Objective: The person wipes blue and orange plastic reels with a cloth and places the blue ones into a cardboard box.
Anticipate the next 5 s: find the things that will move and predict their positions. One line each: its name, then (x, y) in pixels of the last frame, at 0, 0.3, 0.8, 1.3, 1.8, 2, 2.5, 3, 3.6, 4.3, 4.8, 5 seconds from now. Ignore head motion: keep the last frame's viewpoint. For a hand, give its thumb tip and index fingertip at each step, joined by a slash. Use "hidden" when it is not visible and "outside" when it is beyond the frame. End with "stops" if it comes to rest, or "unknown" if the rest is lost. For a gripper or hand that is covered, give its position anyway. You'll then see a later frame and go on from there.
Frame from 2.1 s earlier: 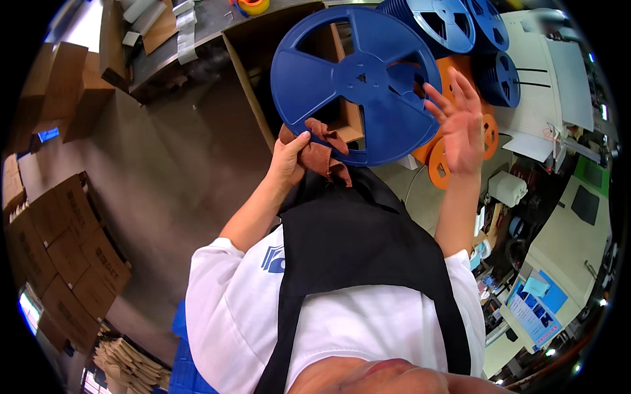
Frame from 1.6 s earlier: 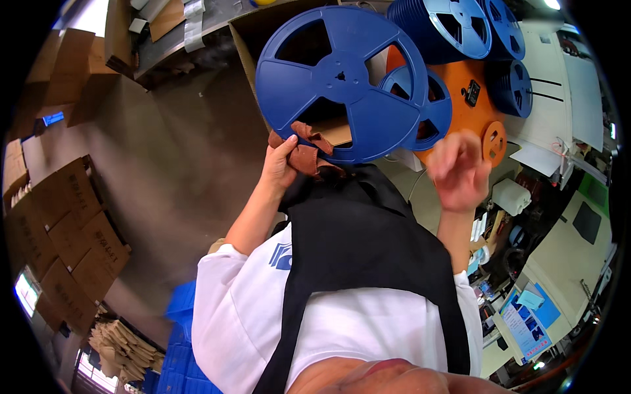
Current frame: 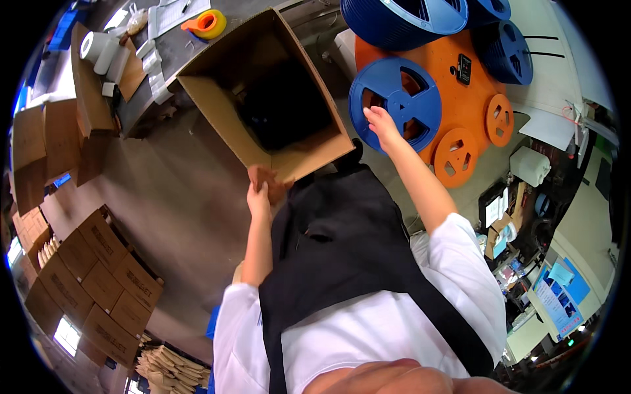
brown cloth: (267, 182) (267, 211) (269, 140) (362, 120) (311, 123) (313, 138) (299, 179) (259, 186) (256, 189) (245, 172) (244, 130) (264, 86)
stack of blue plastic reels: (397, 105) (394, 106) (393, 138) (355, 163) (354, 157) (360, 134) (355, 139) (401, 145) (392, 159) (389, 164) (392, 153) (379, 159)
blue plastic reel: hidden hidden hidden hidden hidden hidden hidden (278, 138) (295, 125) (236, 145) hidden hidden
left hand: (266, 182)/(263, 176) (264, 211)/(261, 205) (268, 148)/(265, 135) (367, 175)/(368, 131) (320, 157)/(319, 134) (315, 173)/(320, 145) (296, 204)/(302, 192) (240, 188)/(245, 169) (232, 188)/(237, 168) (239, 174)/(240, 167) (257, 140)/(257, 134) (321, 156)/(305, 114)
right hand: (363, 108)/(366, 108) (337, 108)/(358, 105) (451, 156)/(440, 148) (474, 189)/(444, 190) (472, 168)/(446, 170) (488, 151)/(461, 150) (503, 157)/(470, 154) (457, 125)/(429, 129) (457, 146)/(431, 149) (463, 163)/(442, 167) (490, 203)/(464, 201) (487, 214)/(458, 216)

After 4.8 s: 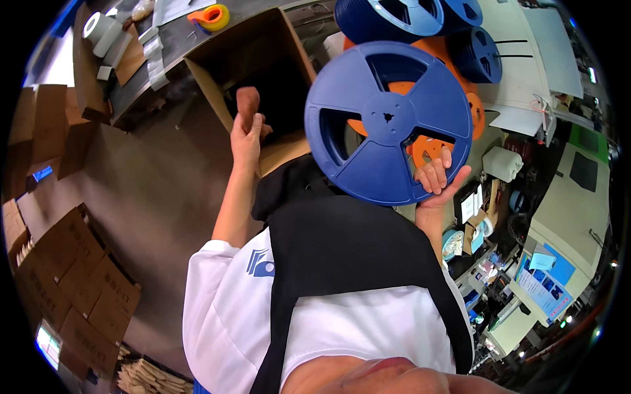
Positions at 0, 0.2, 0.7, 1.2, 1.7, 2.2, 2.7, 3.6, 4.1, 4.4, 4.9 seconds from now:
brown cloth: (249, 106) (285, 59) (351, 148) (321, 151) (282, 146) (278, 147) (247, 146) (242, 113) (379, 126) (356, 134) (310, 137)
stack of blue plastic reels: (388, 120) (381, 121) (370, 135) (375, 124) (415, 144) (399, 143) (391, 142) (394, 135) (344, 133) (357, 137) (368, 128)
blue plastic reel: hidden hidden hidden hidden (324, 88) (321, 90) (258, 110) hidden hidden hidden hidden
left hand: (261, 115)/(260, 112) (326, 125)/(317, 86) (339, 182)/(354, 152) (304, 169)/(324, 154) (264, 141)/(264, 124) (259, 145)/(259, 126) (235, 143)/(236, 138) (247, 114)/(240, 117) (385, 165)/(394, 118) (354, 168)/(357, 132) (304, 168)/(318, 141)
right hand: (471, 167)/(449, 166) (470, 173)/(446, 176) (458, 161)/(433, 163) (473, 139)/(444, 134) (463, 142)/(441, 136) (442, 138)/(424, 138) (440, 139)/(425, 140) (466, 156)/(443, 151) (451, 160)/(423, 168) (451, 170)/(424, 176) (462, 153)/(441, 156)

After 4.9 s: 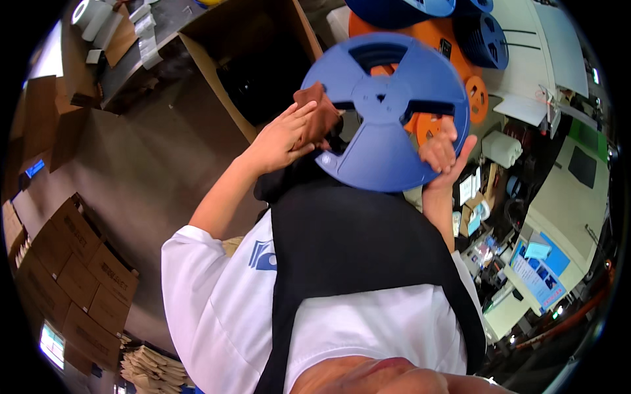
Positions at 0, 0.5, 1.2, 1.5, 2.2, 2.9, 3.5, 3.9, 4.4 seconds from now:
brown cloth: (317, 113) (320, 128) (267, 143) (256, 154) (253, 165) (269, 108) (259, 104) (262, 93) (257, 91)
stack of blue plastic reels: (384, 106) (387, 91) (412, 80) (394, 76) stops
blue plastic reel: hidden hidden (312, 78) (292, 95) (260, 117) (265, 73) (230, 99) stops
left hand: (311, 146)/(326, 117) (308, 135)/(320, 125) (255, 130)/(254, 114) (246, 144)/(249, 130) (239, 160)/(232, 155) (267, 113)/(260, 110) (265, 113)/(261, 106) (272, 97)/(267, 85) (264, 95)/(259, 87)
right hand: (476, 137)/(455, 138) (478, 93)/(444, 79) (381, 93)/(382, 87) (361, 97)/(368, 89) (306, 85)/(319, 69) (291, 110)/(294, 95) (294, 67)/(293, 48) (294, 88)/(295, 69) (297, 85)/(294, 73)

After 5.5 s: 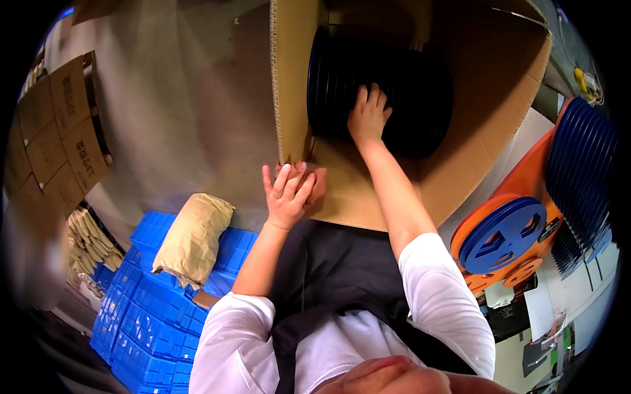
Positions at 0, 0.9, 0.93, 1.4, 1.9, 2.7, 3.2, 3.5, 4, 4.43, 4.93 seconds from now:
brown cloth: (309, 185) (320, 179) (320, 179) (319, 174) (320, 178) (316, 177) (321, 180) (322, 184) (320, 186) (310, 179) (306, 172)
right hand: (360, 108)/(365, 88) (350, 105)/(357, 94) (352, 104)/(358, 94) (332, 141)/(343, 119) (361, 111)/(358, 88) (321, 134)/(330, 121) (327, 110)/(326, 99) (320, 113)/(325, 80) (380, 112)/(414, 100) (380, 133)/(405, 113) (394, 130)/(407, 115)

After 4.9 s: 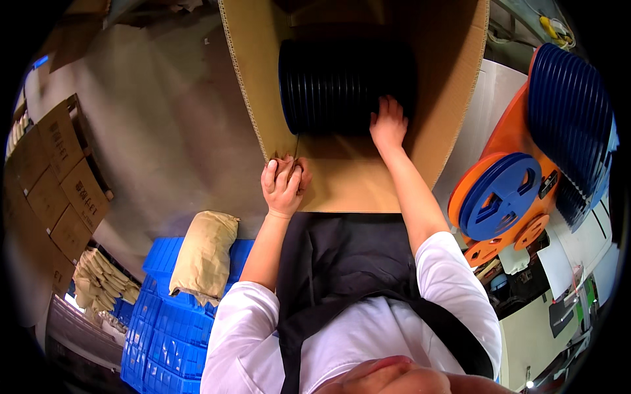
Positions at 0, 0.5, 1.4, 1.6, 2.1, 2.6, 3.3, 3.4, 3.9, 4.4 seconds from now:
brown cloth: (295, 171) (302, 168) (312, 175) (307, 171) (300, 169) (295, 170) (297, 151) (300, 146) (286, 150) (219, 167)
blue plastic reel: hidden hidden hidden hidden hidden hidden (518, 203) (525, 205) (531, 262) (478, 206)
left hand: (296, 174)/(300, 168) (300, 171)/(302, 164) (319, 180)/(318, 173) (314, 178)/(313, 169) (300, 171)/(303, 163) (299, 181)/(302, 167) (289, 166)/(309, 150) (294, 165)/(313, 148) (283, 167)/(298, 149) (252, 179)/(241, 143)
right hand: (373, 116)/(383, 99) (372, 113)/(381, 104) (307, 121)/(311, 108) (312, 136)/(318, 119) (381, 119)/(406, 103) (446, 202)/(471, 192) (449, 243)/(461, 237) (453, 251)/(461, 244) (515, 301)/(515, 293) (513, 269)/(505, 269)

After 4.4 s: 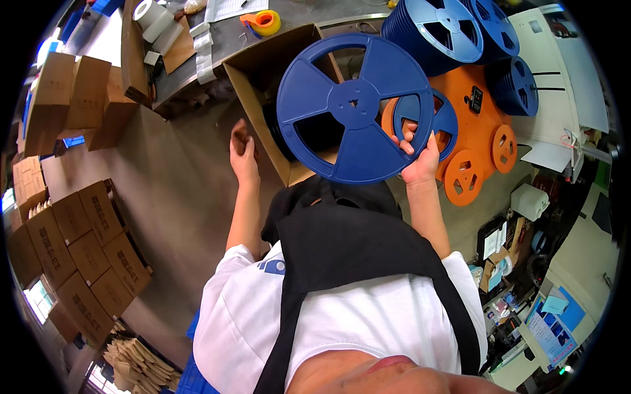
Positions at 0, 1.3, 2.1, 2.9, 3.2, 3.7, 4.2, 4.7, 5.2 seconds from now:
brown cloth: (242, 136) (296, 175) (304, 192) (330, 216) (330, 218) (331, 216) (323, 210) (299, 163) (303, 73)
blue plastic reel: (354, 106) (344, 85) hidden hidden hidden hidden hidden hidden hidden
blue plastic reel: (426, 125) (426, 125) (426, 125) (426, 125) (426, 125) (426, 125) (429, 131) (402, 113) (369, 105)
left hand: (255, 141)/(248, 123) (291, 177)/(294, 164) (301, 193)/(301, 184) (328, 221)/(327, 213) (329, 224)/(327, 215) (329, 223)/(329, 214) (320, 214)/(322, 207) (296, 165)/(298, 155) (340, 108)/(336, 71)
right hand: (429, 130)/(412, 128) (381, 96)/(368, 101) (356, 140)/(359, 122) (340, 118)/(345, 112) (347, 122)/(349, 120) (347, 139)/(348, 125) (403, 168)/(413, 154) (423, 141)/(421, 133) (439, 140)/(429, 134)

